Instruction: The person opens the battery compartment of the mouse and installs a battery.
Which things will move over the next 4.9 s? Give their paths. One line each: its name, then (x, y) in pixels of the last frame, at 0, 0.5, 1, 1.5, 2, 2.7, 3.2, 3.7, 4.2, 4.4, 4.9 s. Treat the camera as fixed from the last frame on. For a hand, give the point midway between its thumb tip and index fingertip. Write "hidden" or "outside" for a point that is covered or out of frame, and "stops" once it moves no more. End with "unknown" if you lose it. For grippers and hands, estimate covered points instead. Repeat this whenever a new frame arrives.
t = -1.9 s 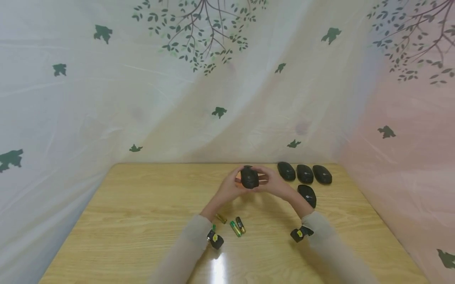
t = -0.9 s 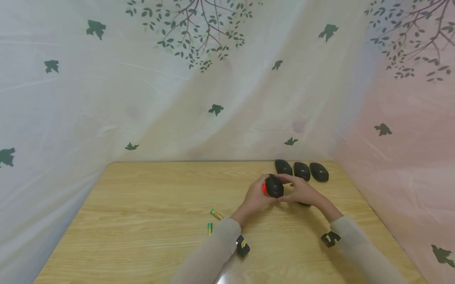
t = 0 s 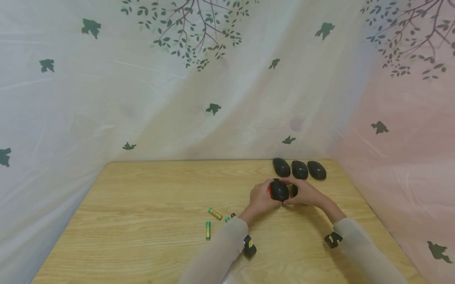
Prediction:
black wireless mouse: (295, 191) (295, 191) (295, 191) (295, 191) (300, 191) (301, 192) (304, 191) (293, 174) (259, 156) (247, 154) (229, 158)
left hand: (279, 191) (279, 192) (280, 193) (287, 191) (293, 191) (295, 195) (300, 192) (292, 175) (263, 158) (252, 155) (231, 154)
right hand: (282, 191) (283, 192) (283, 193) (290, 189) (297, 191) (300, 194) (303, 192) (291, 173) (261, 157) (250, 157) (233, 157)

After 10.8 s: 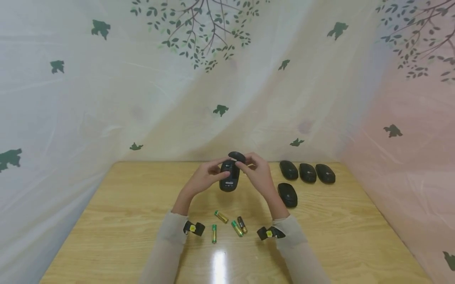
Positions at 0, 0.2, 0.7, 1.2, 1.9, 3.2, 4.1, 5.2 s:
black wireless mouse: (229, 175) (227, 174) (221, 171) (221, 170) (220, 172) hidden (220, 172) (218, 171)
black mouse battery cover: (238, 157) (242, 155) (246, 165) (245, 176) (243, 181) stops
left hand: (231, 166) (228, 165) (221, 161) stops
right hand: (238, 161) (243, 160) (246, 163) (247, 175) (245, 180) (246, 181) (244, 181) (214, 224)

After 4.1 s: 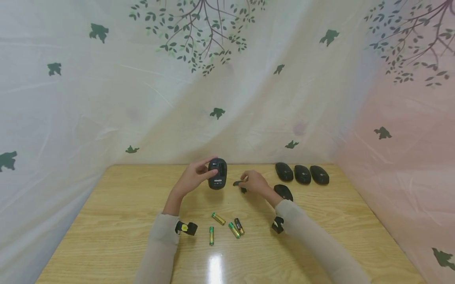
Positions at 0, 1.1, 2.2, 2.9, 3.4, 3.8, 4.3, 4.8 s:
green and gold AA battery: (211, 236) (211, 236) (212, 232) (218, 204) (229, 182) (230, 173) (231, 165) (230, 163)
right hand: (240, 182) (212, 225) (212, 234) (218, 204) (229, 182) (230, 173) (232, 164) (232, 161)

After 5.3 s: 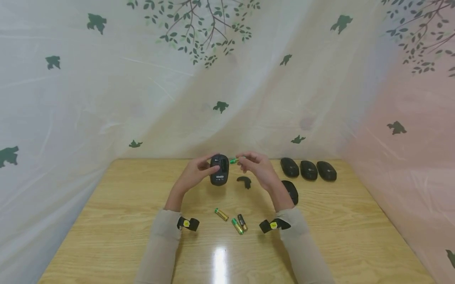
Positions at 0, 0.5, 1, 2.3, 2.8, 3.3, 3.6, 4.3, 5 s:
left hand: (219, 161) (223, 162) (226, 162) (229, 160) (229, 159) (227, 158) (228, 159) (227, 159) (222, 157)

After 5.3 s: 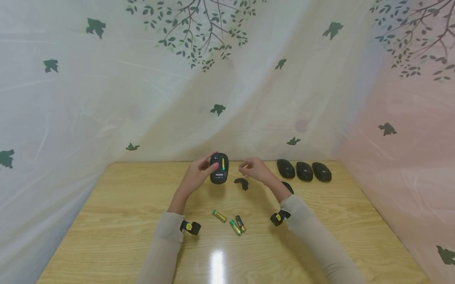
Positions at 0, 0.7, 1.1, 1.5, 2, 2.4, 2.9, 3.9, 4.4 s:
right hand: (240, 169) (244, 180) (243, 181) stops

